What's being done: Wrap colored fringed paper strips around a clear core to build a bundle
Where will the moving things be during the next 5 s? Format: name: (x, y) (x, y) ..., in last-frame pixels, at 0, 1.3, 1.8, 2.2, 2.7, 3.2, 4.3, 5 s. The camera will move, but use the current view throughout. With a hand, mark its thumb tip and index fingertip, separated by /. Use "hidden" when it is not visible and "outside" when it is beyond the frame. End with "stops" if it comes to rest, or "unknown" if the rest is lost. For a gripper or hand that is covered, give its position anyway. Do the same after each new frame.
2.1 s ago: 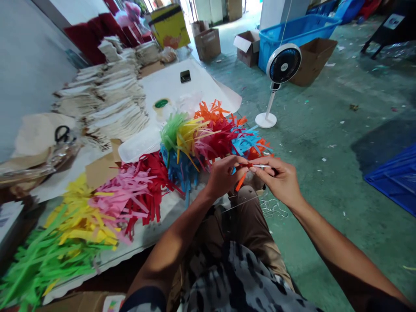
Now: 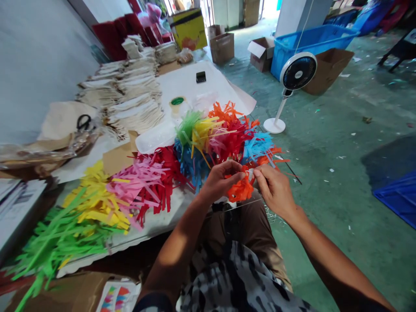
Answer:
thin white plastic strip: (252, 171) (253, 173) (253, 169) (256, 158) (256, 155) (249, 160) (257, 154) (253, 150)
orange paper tassel: (241, 188) (246, 190) (248, 188) (248, 189) (248, 189) (246, 192) (252, 194) (255, 195)
light blue paper tassel: (258, 146) (258, 146) (258, 146) (258, 146) (260, 144) (260, 145) (259, 156) (255, 169)
left hand: (249, 176)/(243, 174) (245, 177)/(245, 178) (248, 170)/(245, 171) (242, 167)/(248, 157) (245, 163)/(246, 157) (244, 164)/(244, 162) (253, 165)/(254, 163) (255, 163)/(251, 161)
right hand: (255, 174)/(254, 182) (248, 181)/(244, 169) (256, 175)/(251, 177) (262, 157)/(258, 160) (259, 156)/(254, 158) (253, 161)/(247, 155) (256, 164)/(252, 160) (257, 160)/(253, 157)

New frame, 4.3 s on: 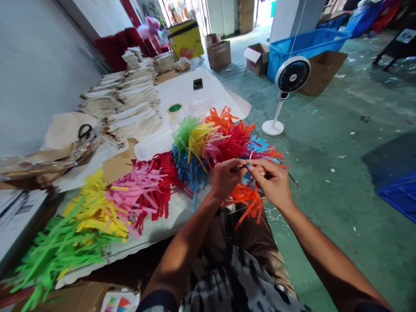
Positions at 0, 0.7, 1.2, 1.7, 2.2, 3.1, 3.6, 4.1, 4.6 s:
thin white plastic strip: (251, 158) (247, 154) (247, 155) (249, 155) (248, 157) (249, 164) (251, 166) (252, 170) (253, 168)
orange paper tassel: (248, 198) (251, 199) (252, 199) (253, 200) (252, 202) (250, 202) (252, 204) (261, 209) (269, 215)
light blue paper tassel: (254, 160) (249, 173) (248, 175) (247, 175) (250, 174) (249, 179) (250, 179) (251, 181) (253, 182)
left hand: (248, 169)/(249, 167) (250, 167)/(246, 165) (251, 165)/(247, 165) (249, 165)/(246, 164) (249, 169)/(248, 167) (248, 162)/(242, 162) (249, 163)/(241, 162) (251, 165)/(244, 162) (251, 168)/(245, 164)
right hand: (251, 168)/(247, 164) (251, 164)/(248, 161) (252, 164)/(250, 164) (253, 165)/(249, 165) (253, 166)/(252, 168) (256, 170)/(253, 172) (257, 170)/(255, 174) (257, 174)/(257, 177) (257, 171)/(260, 175)

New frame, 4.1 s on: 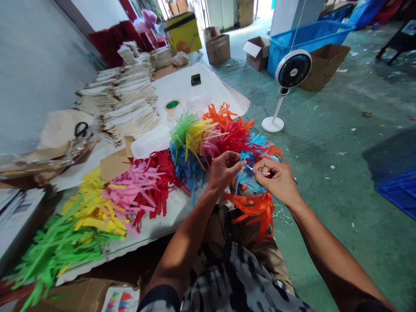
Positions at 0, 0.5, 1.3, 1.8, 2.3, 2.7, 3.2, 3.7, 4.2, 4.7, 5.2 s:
thin white plastic strip: (250, 167) (251, 166) (252, 165) (257, 167) (256, 161) (268, 149) (263, 146) (255, 142) (242, 146) (242, 158) (241, 159)
orange paper tassel: (259, 207) (266, 214) (263, 209) (265, 208) (265, 207) (260, 204) (260, 200) (258, 199) (256, 199) stops
light blue paper tassel: (248, 179) (250, 180) (249, 178) (250, 179) (253, 179) (249, 177) (246, 173) (241, 171) (238, 175) stops
left hand: (248, 163)/(241, 160) (249, 165)/(242, 161) (250, 168)/(247, 159) (251, 164)/(247, 163) (253, 158)/(253, 156) (232, 164)/(240, 160) (226, 170)/(230, 170) (227, 161)/(232, 161) (241, 157)/(238, 156) (240, 160)/(241, 157) (237, 160)/(239, 157)
right hand: (255, 172)/(254, 174) (254, 169)/(257, 173) (257, 171)/(258, 173) (258, 169)/(260, 173) (252, 164)/(254, 169) (263, 153)/(260, 159) (258, 150)/(258, 159) (251, 148)/(254, 157) (239, 156)/(237, 153) (242, 156)/(241, 158) (240, 157)/(243, 162)

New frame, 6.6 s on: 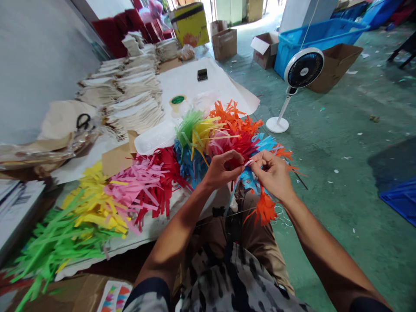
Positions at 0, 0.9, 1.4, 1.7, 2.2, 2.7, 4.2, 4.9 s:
thin white plastic strip: (249, 163) (246, 159) (248, 161) (249, 162) (251, 165) (254, 160) outside (312, 91)
orange paper tassel: (265, 209) (261, 208) (261, 208) (260, 208) (262, 207) (263, 206) (287, 166) (281, 184)
light blue paper tassel: (249, 181) (247, 181) (246, 182) (246, 183) (248, 184) (245, 184) (286, 134) (291, 151)
red paper tassel: (243, 145) (244, 146) (244, 146) (243, 146) (244, 147) (245, 148) (289, 102) (279, 153)
left hand: (250, 168)/(242, 165) (241, 151)/(238, 158) (247, 159)/(242, 163) (252, 168)/(247, 169) (250, 170)/(249, 170) (249, 157)/(246, 157) (239, 159)/(250, 152) (296, 162)/(294, 141)
right hand: (250, 162)/(251, 166) (251, 166)/(247, 172) (251, 162)/(249, 170) (248, 165)/(250, 164) (252, 161)/(251, 165) (252, 158)/(252, 162) outside/(369, 67) (311, 105)/(299, 115)

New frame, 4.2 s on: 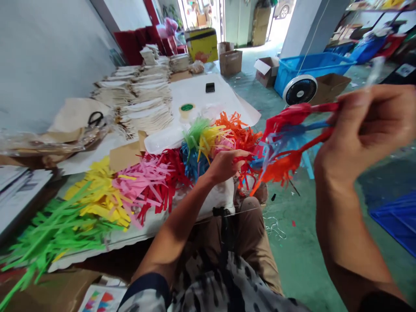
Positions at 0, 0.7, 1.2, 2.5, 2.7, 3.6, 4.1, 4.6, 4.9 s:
thin white plastic strip: (374, 75) (303, 113) (264, 137) (239, 142) (239, 142) (238, 146) (239, 145) (236, 149) (236, 150)
orange paper tassel: (283, 167) (277, 183) (264, 188) (251, 188) stops
light blue paper tassel: (283, 142) (287, 157) (259, 155) (274, 173) stops
red paper tassel: (286, 119) (277, 158) (244, 170) (239, 178) (240, 178) (241, 179) (241, 179) (235, 176) (235, 176)
pink paper tassel: (224, 144) (224, 144) (224, 150) (230, 169) (229, 169) (232, 169) (234, 167) (233, 160) (232, 160)
left hand: (242, 163)/(252, 158) (291, 167)/(289, 150) (220, 161)/(227, 163) (239, 153)/(241, 153) (238, 153)/(238, 152) (236, 152)/(236, 154) (236, 153)/(234, 154) (230, 146)/(230, 154) (226, 143)/(228, 153)
right hand: (371, 93)/(338, 102) (302, 123)/(293, 129) (264, 145)/(262, 149) (239, 150)/(237, 150) (240, 151)/(238, 152) (238, 153)/(237, 152) (239, 150)/(241, 155) (242, 154)/(239, 155) (241, 154)/(239, 158)

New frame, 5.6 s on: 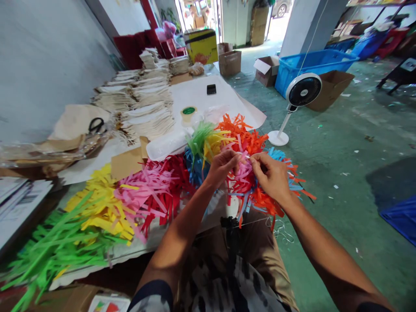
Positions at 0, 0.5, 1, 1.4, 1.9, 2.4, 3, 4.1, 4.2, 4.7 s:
thin white plastic strip: (247, 157) (249, 160) (249, 161) (258, 153) (271, 148) (270, 147) (266, 147) (253, 153) (250, 155) (247, 158)
orange paper tassel: (266, 201) (267, 202) (268, 204) (267, 204) (267, 206) (267, 207) (267, 208) stops
light blue paper tassel: (293, 182) (294, 183) (294, 185) (262, 184) (263, 180) (263, 181) (262, 183) (295, 186) (294, 186) (295, 189)
red paper tassel: (247, 187) (248, 189) (249, 189) (254, 187) (253, 186) (250, 182) (249, 183) (255, 186) (255, 188) (255, 194)
pink paper tassel: (242, 171) (244, 174) (240, 166) (239, 161) (241, 172) (239, 170) (238, 169) (247, 177) (243, 184) (243, 186)
yellow paper tassel: (214, 144) (214, 144) (214, 144) (214, 144) (214, 144) (214, 144) (211, 142) (220, 150) stops
left hand: (243, 157)/(240, 164) (249, 158)/(247, 159) (247, 158)/(246, 154) (252, 173)/(258, 167) (225, 165)/(231, 165) (215, 169)/(224, 167) (212, 162)/(215, 161) (250, 164)/(244, 163) (250, 163)/(243, 163) (252, 174)/(241, 168)
right hand: (252, 160)/(250, 165) (252, 163)/(252, 168) (250, 165)/(249, 168) (261, 157)/(259, 162) (273, 152)/(270, 158) (273, 151)/(270, 158) (268, 154)/(265, 160) (256, 160)/(255, 164) (254, 161)/(252, 159) (250, 164)/(246, 166)

